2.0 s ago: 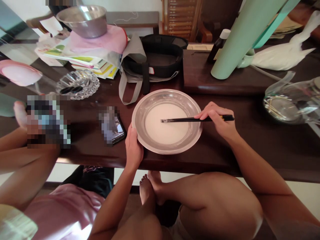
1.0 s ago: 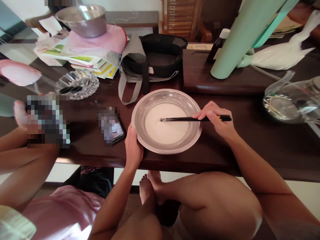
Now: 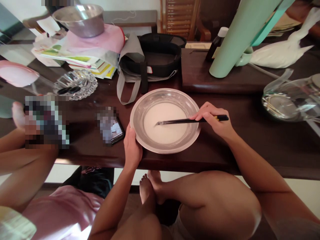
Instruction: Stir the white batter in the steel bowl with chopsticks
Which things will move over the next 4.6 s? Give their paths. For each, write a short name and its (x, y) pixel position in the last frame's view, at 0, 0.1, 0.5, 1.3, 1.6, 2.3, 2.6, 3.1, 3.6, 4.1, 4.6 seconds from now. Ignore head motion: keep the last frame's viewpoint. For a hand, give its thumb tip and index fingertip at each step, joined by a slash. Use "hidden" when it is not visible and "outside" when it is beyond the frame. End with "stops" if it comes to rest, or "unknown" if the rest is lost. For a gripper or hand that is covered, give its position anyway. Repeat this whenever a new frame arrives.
pair of black chopsticks: (193, 121) (197, 119) (199, 122) (195, 124) (196, 125) (197, 123) (199, 122) (193, 120) (200, 121) (193, 122) (198, 118)
right hand: (202, 114)/(196, 122) (207, 110)/(199, 121) (208, 111)/(200, 122) (205, 114)/(198, 124) (206, 113)/(199, 124) (207, 112)/(199, 124) (209, 110)/(200, 122) (203, 114)/(195, 122) (209, 110)/(201, 122) (202, 114)/(196, 123) (208, 109)/(200, 120)

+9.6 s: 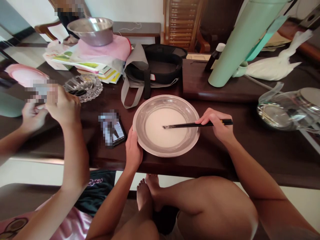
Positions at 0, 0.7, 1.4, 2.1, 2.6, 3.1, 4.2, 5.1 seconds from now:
pair of black chopsticks: (198, 125) (198, 126) (198, 127) (197, 128) (194, 124) (197, 128) (192, 128) (198, 127)
right hand: (208, 115)/(200, 126) (208, 115)/(200, 128) (207, 116)/(200, 128) (205, 118)/(199, 129) (203, 118)/(196, 127) (207, 117)/(200, 129) (201, 120)/(196, 129) (207, 117)/(200, 129)

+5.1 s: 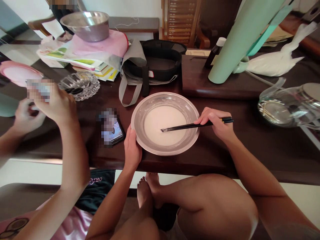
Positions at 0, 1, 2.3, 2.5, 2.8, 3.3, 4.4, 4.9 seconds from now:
pair of black chopsticks: (198, 125) (197, 125) (198, 123) (191, 125) (193, 127) (194, 120) (196, 121) (194, 126)
right hand: (207, 114)/(199, 126) (206, 115)/(198, 127) (207, 114)/(199, 125) (201, 118)/(195, 127) (203, 117)/(197, 128) stops

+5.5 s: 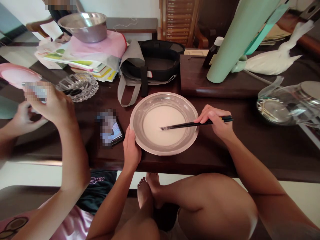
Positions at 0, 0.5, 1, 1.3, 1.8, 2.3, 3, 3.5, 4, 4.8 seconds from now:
pair of black chopsticks: (197, 123) (191, 126) (194, 121) (192, 121) (196, 125) (191, 125) (190, 126) (194, 120) (194, 125) (191, 122)
right hand: (206, 112)/(198, 125) (200, 117)/(195, 127) (202, 114)/(195, 124) (200, 116)/(194, 125) (205, 114)/(198, 125) (200, 117)/(195, 126) (200, 118)/(195, 127) (203, 114)/(196, 123) (203, 115)/(196, 126) (200, 117)/(194, 125)

